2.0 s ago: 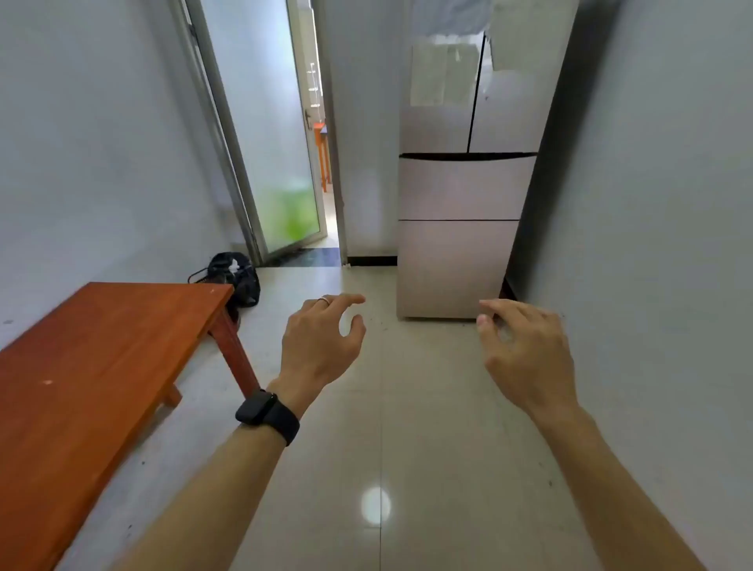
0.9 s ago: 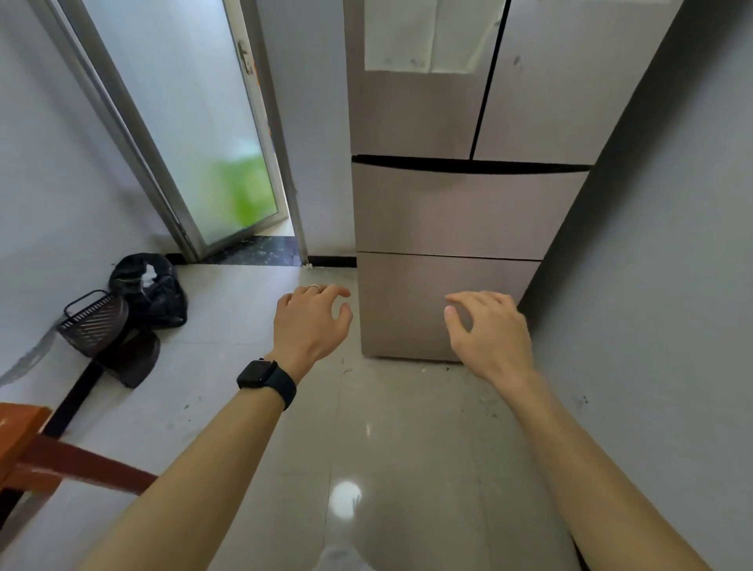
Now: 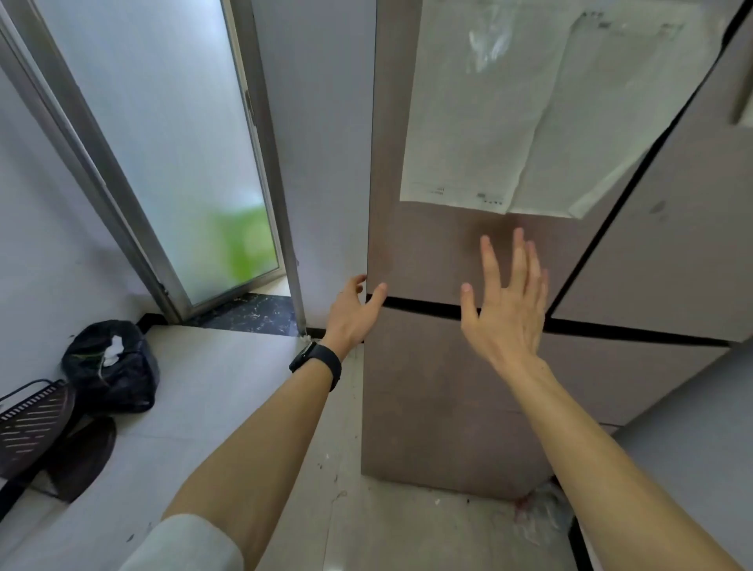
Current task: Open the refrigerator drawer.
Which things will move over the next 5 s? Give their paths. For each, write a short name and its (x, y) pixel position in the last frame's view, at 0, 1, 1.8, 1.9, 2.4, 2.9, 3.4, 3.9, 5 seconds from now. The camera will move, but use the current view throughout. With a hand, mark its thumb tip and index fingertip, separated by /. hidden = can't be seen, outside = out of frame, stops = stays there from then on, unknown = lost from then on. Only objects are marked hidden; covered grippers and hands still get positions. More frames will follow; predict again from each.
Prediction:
refrigerator middle compartment door: (529, 371) (549, 392) outside outside outside outside outside stops
clear plastic refrigerator drawer: hidden (455, 326) (455, 326) (455, 326) (455, 326) (455, 326) (455, 326) (508, 343) (511, 392)
left hand: (385, 285)/(366, 277) (429, 330)/(429, 311) (662, 341)/(689, 296) (658, 340)/(689, 296) (675, 341)/(692, 295) (660, 338)/(697, 301) (539, 280)/(583, 265) (530, 283)/(574, 268) (533, 284)/(581, 267)
right hand: (471, 288)/(492, 242) (484, 344)/(480, 343) (726, 472)/(748, 435) outside outside outside (554, 377)/(550, 364) (533, 326)/(505, 325) (531, 414)/(513, 419)

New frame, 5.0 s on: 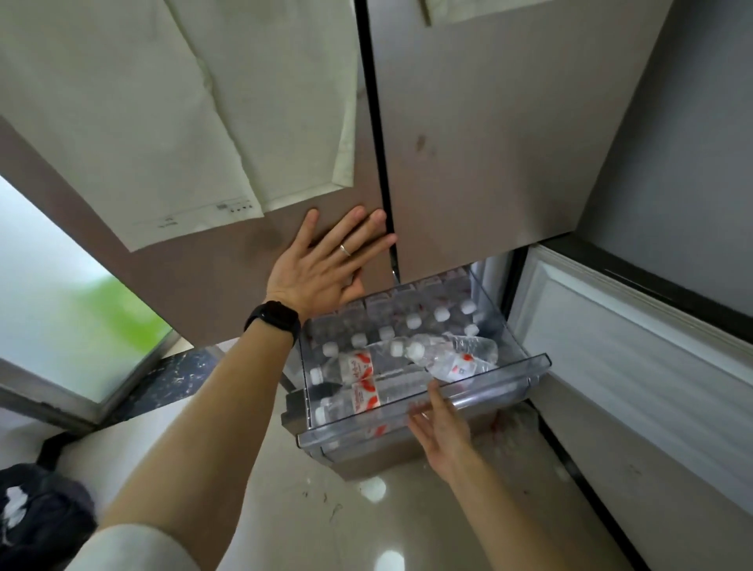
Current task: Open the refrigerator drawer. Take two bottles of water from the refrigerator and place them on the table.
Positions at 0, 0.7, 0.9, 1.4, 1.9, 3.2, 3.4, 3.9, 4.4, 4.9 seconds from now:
clear plastic refrigerator drawer: (412, 365) (415, 383) (415, 372) (415, 372) (415, 372) (415, 372) (415, 372) (415, 372) (415, 372) hidden
water bottle with red label: (453, 361) (453, 361) (453, 361) (446, 367) (490, 355) (490, 358) (494, 352) (426, 434) hidden hidden
water bottle with red label: (459, 347) (459, 347) (459, 347) (459, 347) (443, 357) (453, 336) (447, 328) outside hidden hidden
left hand: (361, 265)/(391, 231) (360, 276)/(388, 226) (387, 336)/(391, 287) (396, 373)/(390, 349) (426, 361)/(411, 347) (478, 338)/(452, 324) (471, 327)/(444, 317) (333, 566)/(255, 551) unknown
right hand: (426, 386)/(417, 394) (435, 408)/(427, 419) (440, 426)/(437, 431) (427, 380)/(433, 357) (473, 342)/(480, 337) (472, 372)/(494, 338) (480, 358)/(499, 329) (408, 466)/(411, 400) unknown

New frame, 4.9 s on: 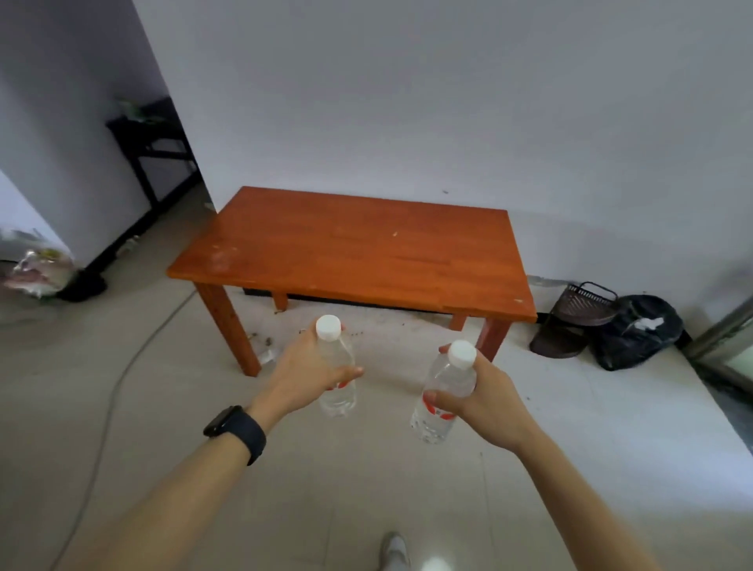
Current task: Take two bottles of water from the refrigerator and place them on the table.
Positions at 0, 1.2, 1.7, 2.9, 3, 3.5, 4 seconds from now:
water bottle with red label: (445, 392) (305, 224) (294, 193) (293, 173) stops
water bottle with red label: (335, 366) (246, 183) (249, 160) (261, 141) (262, 141) (264, 147) (266, 150)
left hand: (365, 370)/(344, 337) (272, 213)/(266, 202) (266, 182)/(258, 175) (276, 177)/(272, 168) (277, 179)/(275, 168) (278, 182)/(276, 174) (278, 186)/(272, 175)
right hand: (426, 394)/(441, 352) (301, 229)/(305, 211) (287, 192)/(299, 183) (282, 180)/(295, 169) (282, 182)/(296, 172) (281, 182)/(297, 172) (282, 189)/(302, 178)

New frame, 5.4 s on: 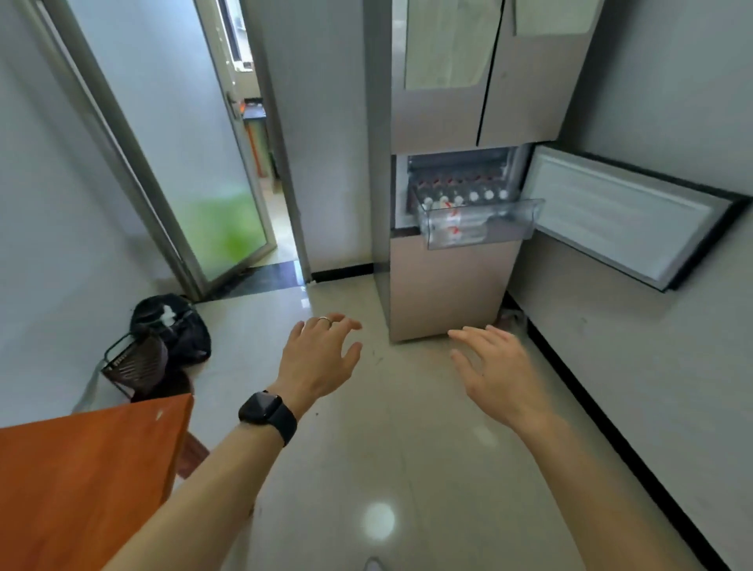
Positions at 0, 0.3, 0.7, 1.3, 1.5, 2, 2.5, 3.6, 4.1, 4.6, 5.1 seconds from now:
water bottle with red label: hidden hidden (449, 208) (449, 208) (449, 208) (438, 214) (458, 197) (516, 191) (510, 203) (514, 179) (433, 205)
water bottle with red label: hidden hidden (453, 220) (453, 220) (453, 220) (452, 221) (458, 217) (499, 194) (494, 199) (482, 174) (396, 222)
left hand: (359, 343)/(357, 324) (410, 260)/(409, 247) (459, 207)/(459, 199) (448, 191)/(445, 189) (443, 198)/(439, 196) (451, 212)/(443, 215) (458, 206)/(442, 212) (507, 193)/(503, 178) (507, 197)/(496, 191) (496, 169)/(483, 159) (417, 215)/(386, 209)
right hand: (457, 354)/(452, 335) (482, 260)/(479, 248) (515, 205)/(513, 197) (488, 178)/(483, 173) (464, 186)/(458, 182) (433, 212)/(422, 206) (454, 190)/(448, 186) (515, 185)/(515, 176) (507, 198)/(507, 189) (512, 171)/(513, 162) (439, 210)/(424, 188)

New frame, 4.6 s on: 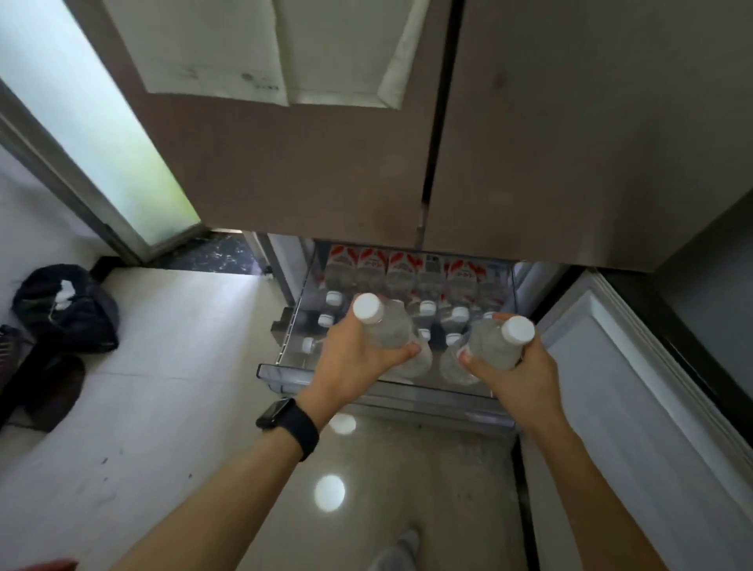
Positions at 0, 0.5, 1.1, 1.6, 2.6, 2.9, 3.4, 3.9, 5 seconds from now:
water bottle with red label: (485, 350) outside hidden hidden hidden hidden hidden hidden hidden
water bottle with red label: (392, 334) outside hidden hidden hidden hidden hidden hidden hidden
left hand: (418, 349)/(396, 309) outside unknown
right hand: (464, 360)/(490, 319) outside unknown

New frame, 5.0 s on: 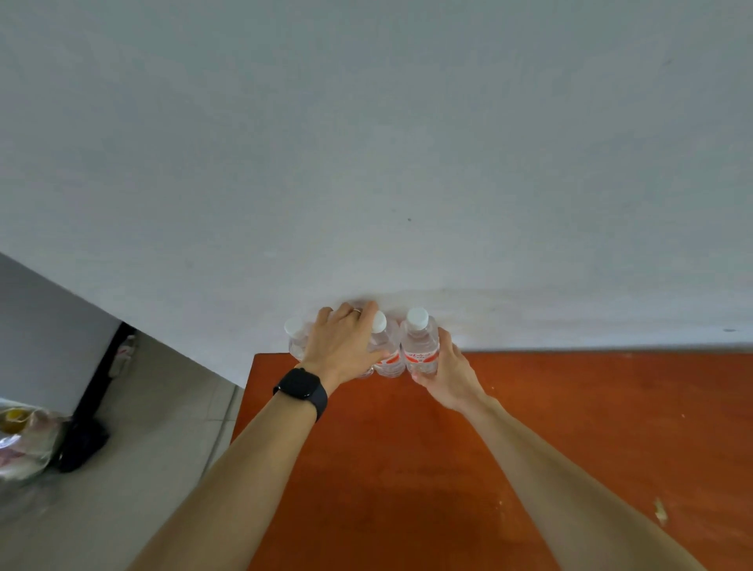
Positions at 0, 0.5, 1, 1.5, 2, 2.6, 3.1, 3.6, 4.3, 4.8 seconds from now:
left hand: (393, 346)/(373, 312) (438, 436)/(447, 390) outside unknown
right hand: (413, 373)/(432, 328) (515, 463)/(512, 424) unknown

